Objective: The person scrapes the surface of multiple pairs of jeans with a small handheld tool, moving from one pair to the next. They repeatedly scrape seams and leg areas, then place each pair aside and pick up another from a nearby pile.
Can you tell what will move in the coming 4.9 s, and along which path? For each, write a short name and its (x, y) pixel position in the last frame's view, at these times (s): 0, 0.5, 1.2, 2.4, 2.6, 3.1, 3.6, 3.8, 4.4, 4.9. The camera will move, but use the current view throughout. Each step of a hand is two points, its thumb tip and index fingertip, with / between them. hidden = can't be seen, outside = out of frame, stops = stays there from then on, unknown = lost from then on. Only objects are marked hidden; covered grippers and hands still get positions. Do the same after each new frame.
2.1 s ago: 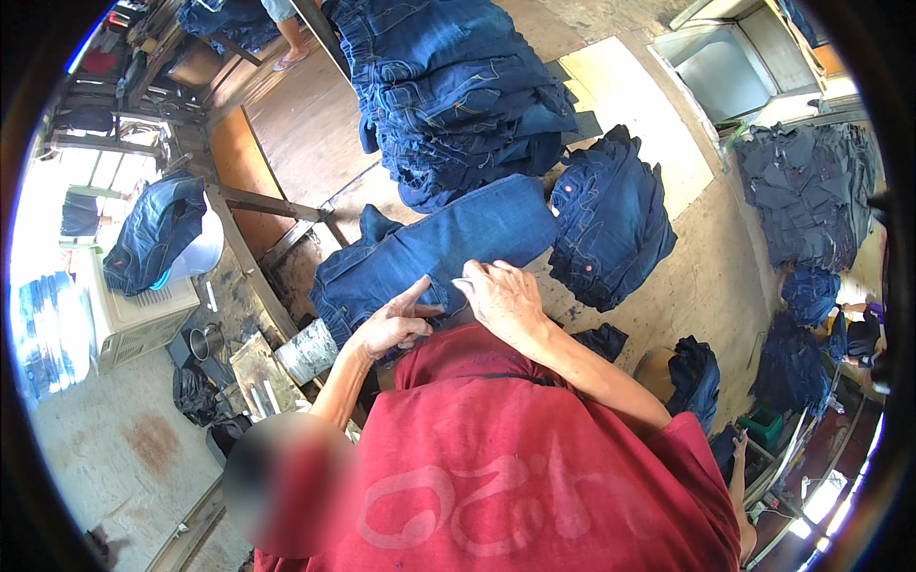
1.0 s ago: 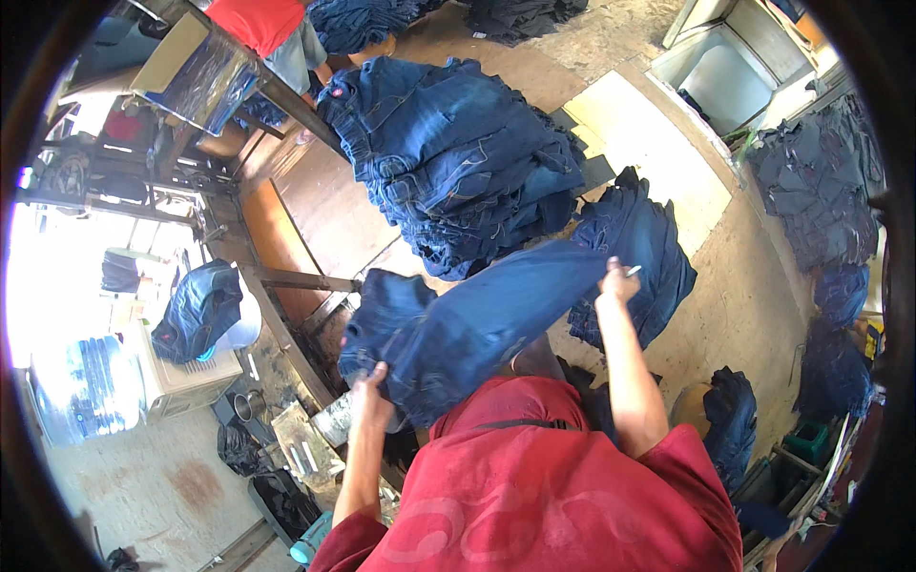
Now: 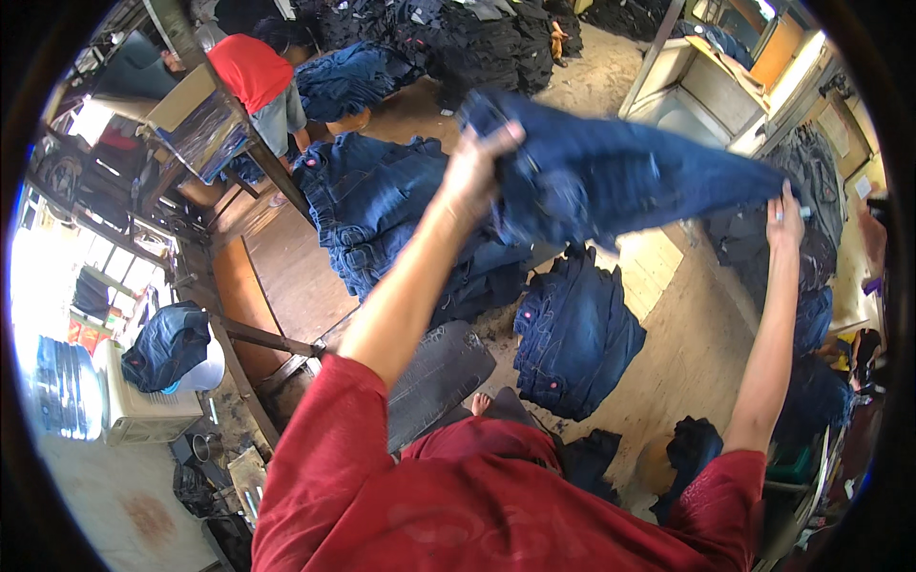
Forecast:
blue denim jeans: (601, 172) (413, 204) stops
blue denim jeans: (575, 329) (575, 329) (611, 279) (397, 394) (408, 379) (422, 371) (419, 355) (364, 385) (433, 364) (407, 398)
small handheld scraping tool: (804, 212) (588, 346) (617, 373) (507, 377) (550, 342) (602, 302) (596, 271) (447, 359) (531, 286) (536, 333)
left hand: (513, 133)/(508, 116) (371, 238)/(360, 206) (501, 306)/(494, 305) (287, 413)/(297, 413) (302, 420)/(304, 422) (306, 393)/(292, 396) (516, 380)/(507, 343) (521, 377)/(518, 369) (497, 377)/(481, 352) (366, 405)/(334, 382)
right hand: (781, 181)/(780, 186) (581, 364)/(592, 354) (604, 375)/(614, 367) (514, 343)/(495, 360) (537, 312)/(534, 320) (575, 289)/(583, 296) (557, 257)/(578, 279) (414, 357)/(431, 365) (481, 287)/(505, 302) (533, 336)/(538, 342)

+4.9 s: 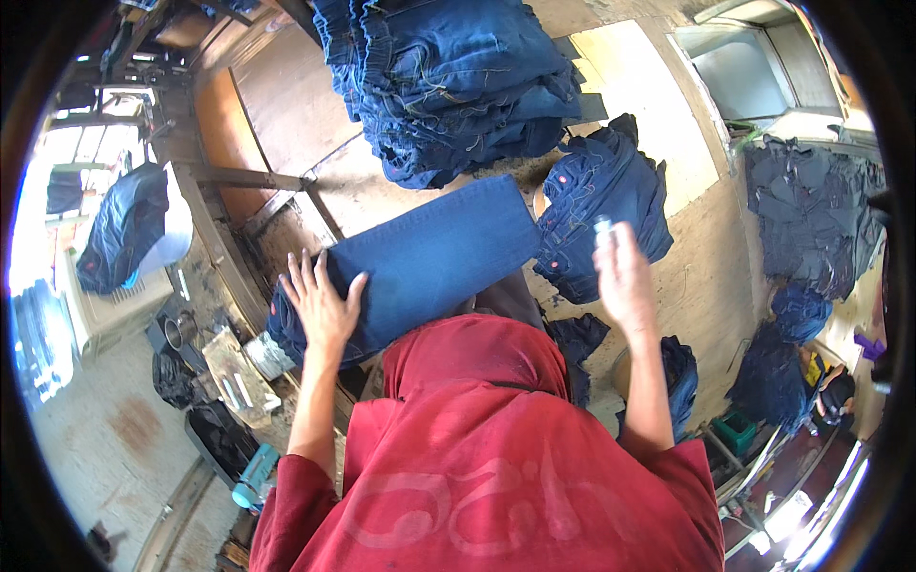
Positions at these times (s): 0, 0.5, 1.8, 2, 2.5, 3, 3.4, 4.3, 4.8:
small handheld scraping tool: (603, 227) (449, 247) (442, 239) (452, 260) (454, 261) (450, 249) (451, 242) (471, 246) (493, 250)
left hand: (364, 271)/(324, 241) (477, 190)/(439, 196) (472, 178)/(446, 192) (472, 179)/(447, 194) (471, 178)/(450, 192) (472, 178)/(448, 196) (470, 176)/(445, 195) (423, 253)/(414, 240) (416, 272)/(409, 267)
right hand: (601, 231)/(600, 238) (451, 261)/(451, 246) (444, 254)/(446, 245) (452, 264)/(451, 256) (454, 262)/(456, 265) (452, 253)/(456, 259) (453, 252)/(453, 251) (458, 257)/(470, 241) (476, 249)/(483, 243)

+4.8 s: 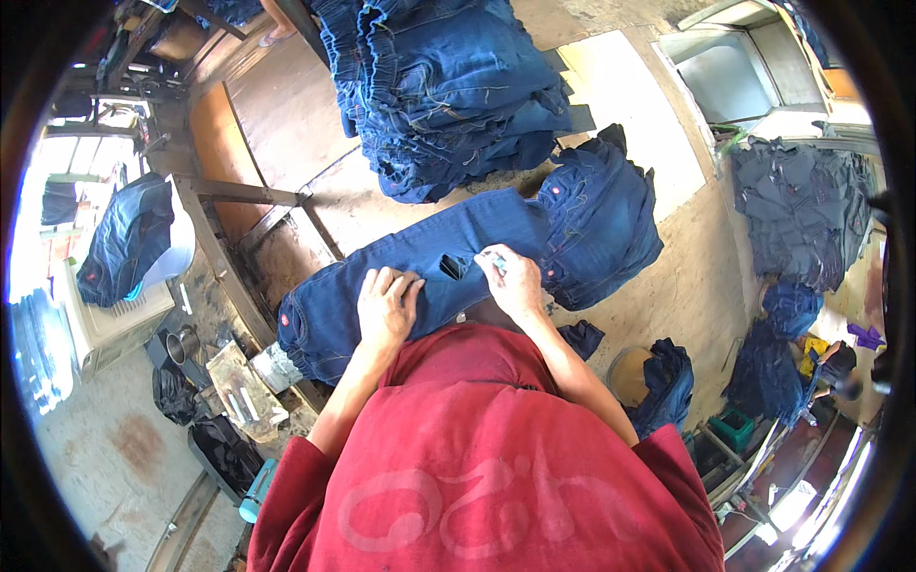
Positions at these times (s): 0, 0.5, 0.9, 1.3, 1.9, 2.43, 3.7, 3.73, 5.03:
small handheld scraping tool: (495, 260) (496, 256) (496, 255) (494, 258) (495, 259) (560, 261) (375, 287) (373, 288) (374, 280)
left hand: (423, 282)/(416, 278) (457, 284)/(459, 287) (455, 268)/(456, 278) (455, 269)/(453, 280) (438, 295)/(444, 299) (291, 316)/(274, 316) (373, 266)/(367, 252) stops
right hand: (479, 259)/(486, 254) (471, 265)/(477, 266) (470, 267)/(476, 268) (468, 269)/(473, 270) (470, 269)/(475, 268) (543, 246)/(540, 263) (380, 295)/(380, 285) (376, 296)/(375, 287) (375, 289)/(376, 291)

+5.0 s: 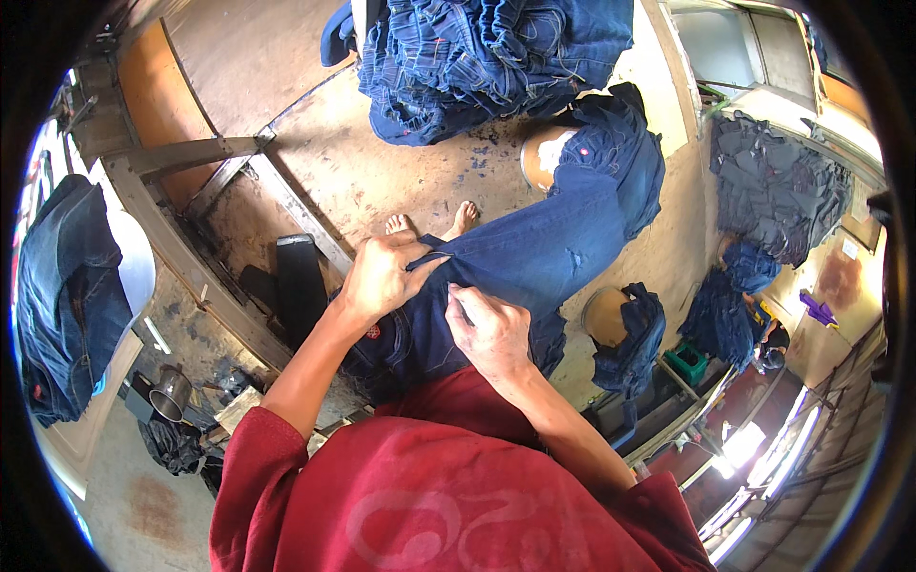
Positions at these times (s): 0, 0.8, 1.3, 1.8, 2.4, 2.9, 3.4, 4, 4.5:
blue denim jeans: (508, 269) (509, 268) (507, 270) (509, 269) (509, 266) (510, 266) (508, 265) (514, 265) (482, 295)
small handheld scraping tool: (452, 289) (461, 297) (458, 302) (463, 303) (465, 296) (468, 299) (456, 303) (449, 285) (524, 291)
left hand: (437, 263)/(425, 252) (439, 258)/(425, 249) (435, 255)/(425, 247) (434, 253)/(421, 248) (434, 253)/(423, 246) (433, 252)/(418, 249) (435, 251)/(421, 246) (435, 250)/(425, 241) (390, 321)/(323, 308)
right hand: (454, 300)/(460, 305) (462, 307)/(464, 305) (460, 316)/(464, 314) (463, 314)/(466, 312) (466, 311)/(469, 307) (468, 307)/(477, 316) (461, 317)/(463, 314) (453, 295)/(456, 294) (524, 299)/(528, 285)

